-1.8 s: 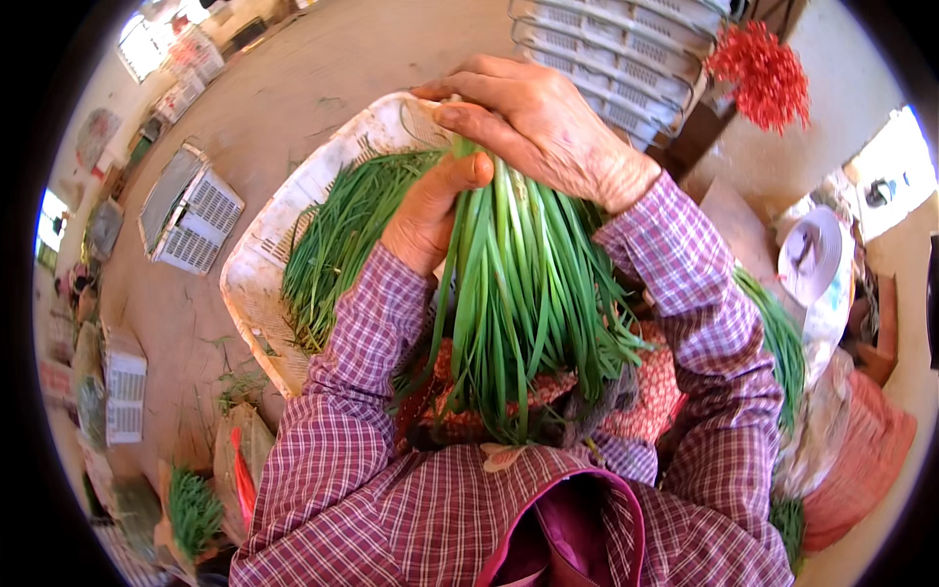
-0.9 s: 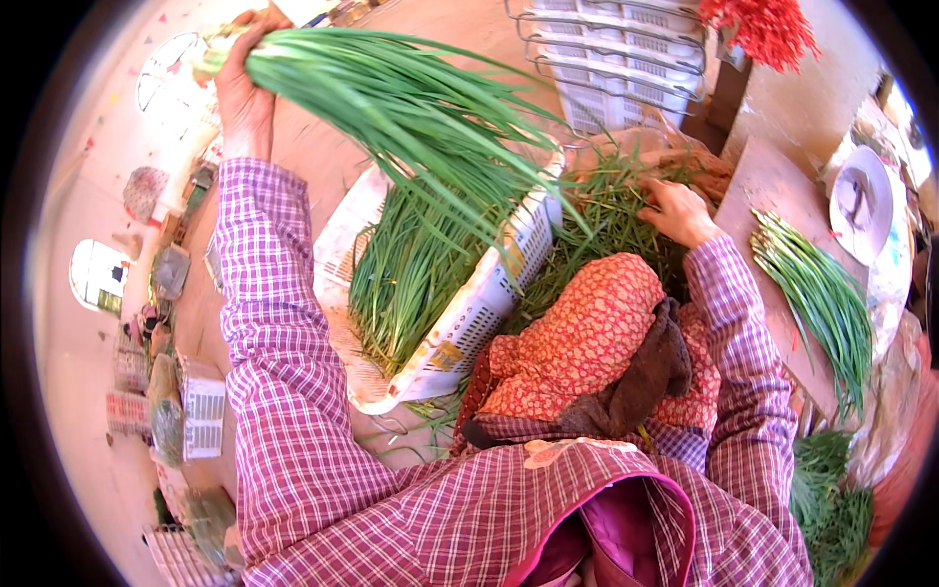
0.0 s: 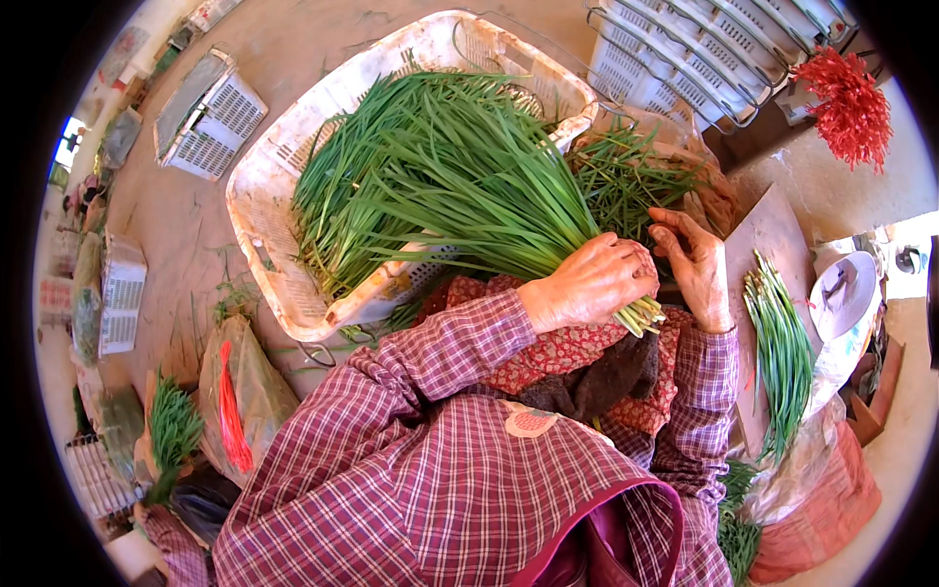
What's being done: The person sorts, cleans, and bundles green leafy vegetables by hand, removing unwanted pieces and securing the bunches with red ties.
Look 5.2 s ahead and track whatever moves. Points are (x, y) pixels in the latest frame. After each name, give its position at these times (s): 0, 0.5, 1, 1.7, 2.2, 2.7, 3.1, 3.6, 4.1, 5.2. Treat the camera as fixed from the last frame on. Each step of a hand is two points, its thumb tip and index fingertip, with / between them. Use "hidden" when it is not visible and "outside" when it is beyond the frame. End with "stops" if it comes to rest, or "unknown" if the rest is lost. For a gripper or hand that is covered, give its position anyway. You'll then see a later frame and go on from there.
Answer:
bunch of green chives: (506, 198) (518, 210) (632, 89) (607, 281) (601, 285) (593, 289) (594, 286) (599, 283) (607, 298) (900, 443)
left hand: (622, 302)/(644, 287) (622, 313)/(651, 292) (780, 63)/(789, 26) (680, 445)/(696, 440) (645, 438)/(660, 419) (664, 424)/(688, 417) (658, 424)/(681, 417) (663, 437)/(682, 431) (642, 439)/(646, 433) unknown
right hand: (661, 233)/(657, 214) (671, 230)/(667, 210) (758, 225)/(760, 196) (668, 353)/(667, 318) (649, 337)/(636, 309) (683, 312)/(686, 274) (665, 312)/(677, 298) (665, 332)/(667, 329) (747, 256)/(754, 229) unknown

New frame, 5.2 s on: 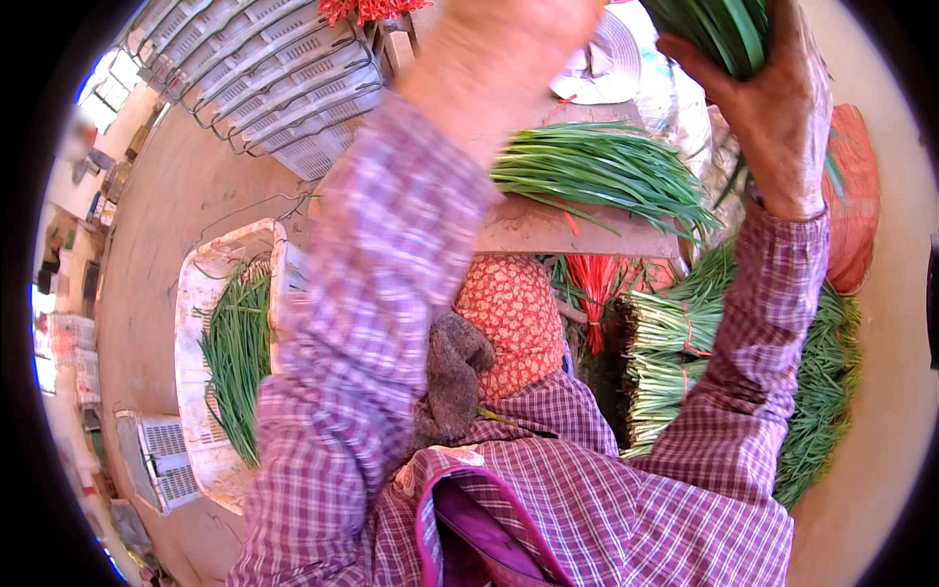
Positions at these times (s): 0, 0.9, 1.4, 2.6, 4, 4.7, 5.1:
bunch of green chives: (704, 29) (551, 155) (549, 154) (556, 149) hidden hidden hidden
right hand: (670, 30)/outside (557, 194)/(541, 116) (543, 201)/(545, 119) (572, 184)/(575, 142) (313, 304)/(304, 297) (317, 324)/(306, 319) (271, 387)/(251, 377)

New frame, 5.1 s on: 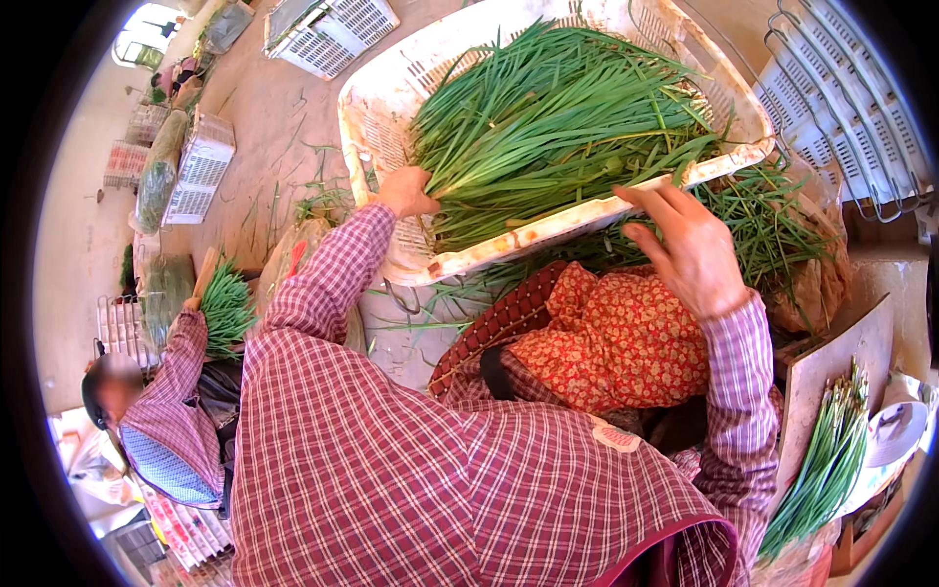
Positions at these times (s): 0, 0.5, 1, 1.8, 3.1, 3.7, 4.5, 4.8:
bunch of green chives: (528, 147) (577, 140) (808, 55) (666, 266) (600, 200) (597, 200) (599, 187) (590, 159)
left hand: (437, 214)/(422, 195) (475, 167)/(475, 158) (467, 83)/(458, 44) (600, 347)/(657, 335) (584, 284)/(602, 241) (562, 271)/(580, 219) (581, 262)/(592, 206) (567, 242)/(583, 183)
right hand: (632, 230)/(631, 191) (495, 187)/(471, 120) unknown

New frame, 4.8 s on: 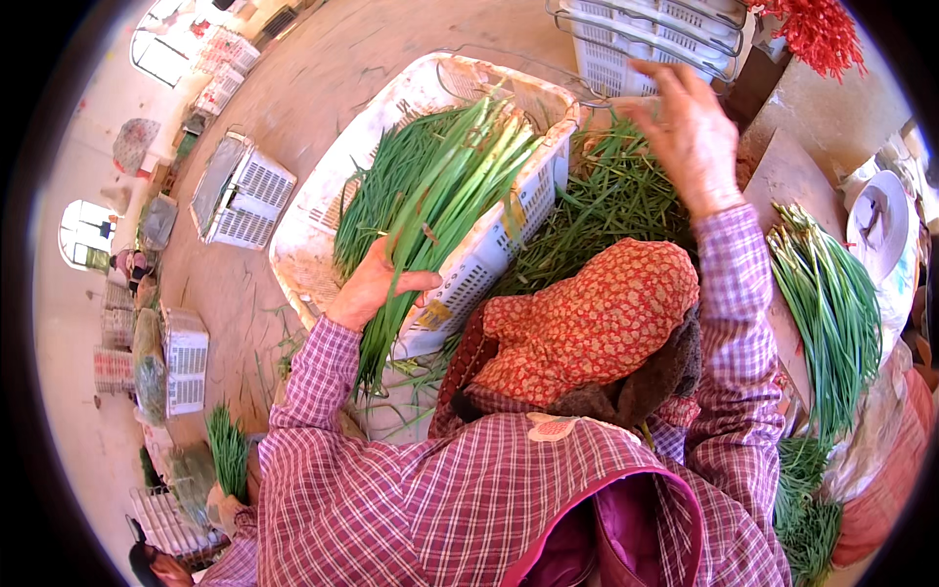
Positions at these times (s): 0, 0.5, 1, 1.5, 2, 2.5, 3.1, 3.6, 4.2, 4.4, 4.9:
bunch of green chives: (436, 213) (443, 195) (431, 201) (432, 212) (439, 213) (424, 211) (436, 211) (409, 209) (442, 224) (441, 225) (432, 236)
single chive stalk: hidden hidden hidden (675, 109) (533, 146) (632, 134) (539, 161) (640, 144) (548, 152) (551, 153) (597, 108)
left hand: (440, 281)/(439, 233) (429, 254)/(427, 198) (395, 242)/(410, 180) (385, 241)/(425, 177) (386, 236)/(442, 177) (382, 237)/(423, 177) (418, 236)/(431, 178) (409, 258)/(409, 229) (434, 272)/(457, 247) (433, 274)/(456, 250) (425, 293)/(438, 272)
right hand: (629, 108)/(641, 77) (572, 108)/(559, 109) (609, 138)/(618, 125) (725, 77)/(701, 72) (514, 162)/(517, 144) (633, 140)/(629, 124) (532, 160)/(530, 154) (625, 140)/(629, 127) (523, 165)/(533, 157) (544, 153)/(547, 141) (568, 121)/(587, 87)

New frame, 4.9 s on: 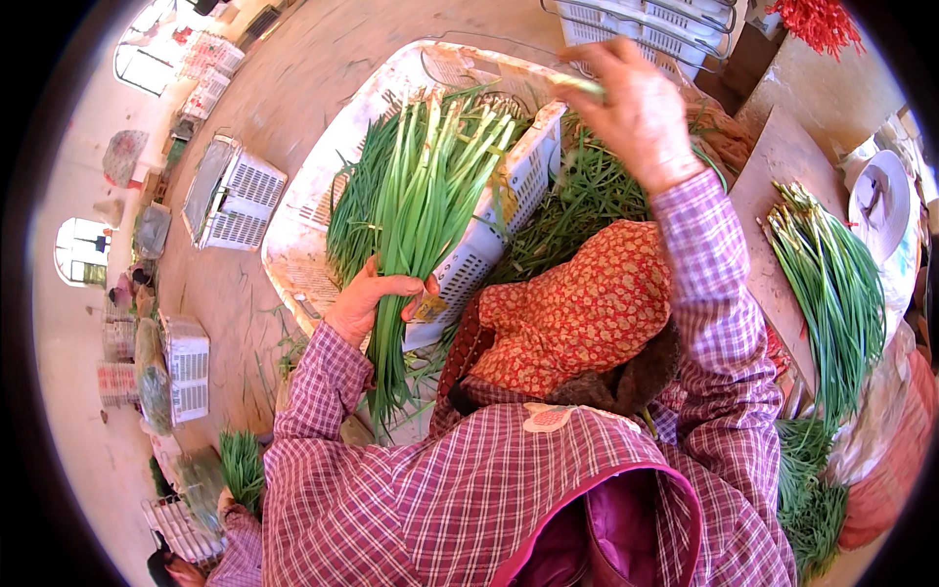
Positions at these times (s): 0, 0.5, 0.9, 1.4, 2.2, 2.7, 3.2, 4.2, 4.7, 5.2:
bunch of green chives: (418, 227) (422, 227) (428, 219) (494, 233) (516, 189) (552, 232) (517, 175) (369, 81) (441, 112) (450, 160)
single chive stalk: (582, 87) (622, 79) (549, 156) hidden hidden hidden hidden hidden hidden hidden
left hand: (414, 287)/(427, 263) (415, 284)/(434, 261) (420, 282)/(446, 258) (495, 304)/(531, 266) (530, 98)/(547, 60) (603, 178)/(614, 136) (546, 71)/(560, 73) (196, 47)/(228, 37) (281, 41)/(329, 45) (345, 75)/(360, 72)
right hand: (552, 101)/(571, 66) (612, 88)/(614, 77) (521, 111)/(492, 129) (494, 127)/(481, 94) (498, 54)/(487, 49) (583, 35)/(584, 47) outside (630, 178)/(625, 157) (510, 45)/(514, 34) outside

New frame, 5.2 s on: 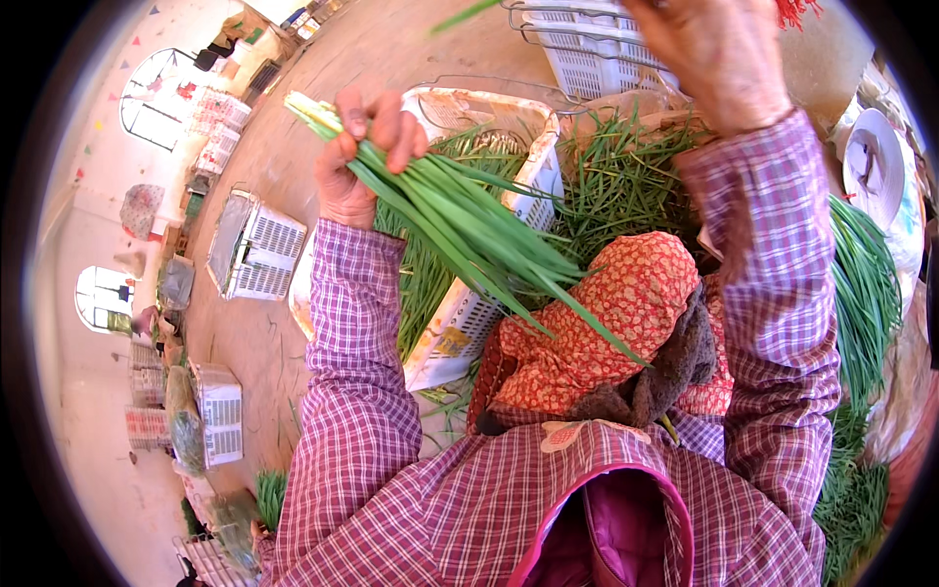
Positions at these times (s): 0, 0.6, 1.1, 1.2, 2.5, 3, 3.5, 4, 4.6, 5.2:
bunch of green chives: (440, 205) (434, 211) (438, 210) (431, 202) (917, 253) (847, 254) (842, 258) hidden hidden hidden
left hand: (342, 144)/(355, 137) (300, 166)/(334, 156) (342, 128)/(362, 117) (324, 103)/(338, 96) (823, 41)/(825, 45) (832, 279)/(864, 215) (793, 282)/(848, 220) (796, 262)/(840, 212) (789, 283)/(842, 210) (793, 256)/(842, 205)
right hand: outside (455, 156)/(460, 147) (574, 32)/(543, 56) (593, 57)/(561, 72) unknown

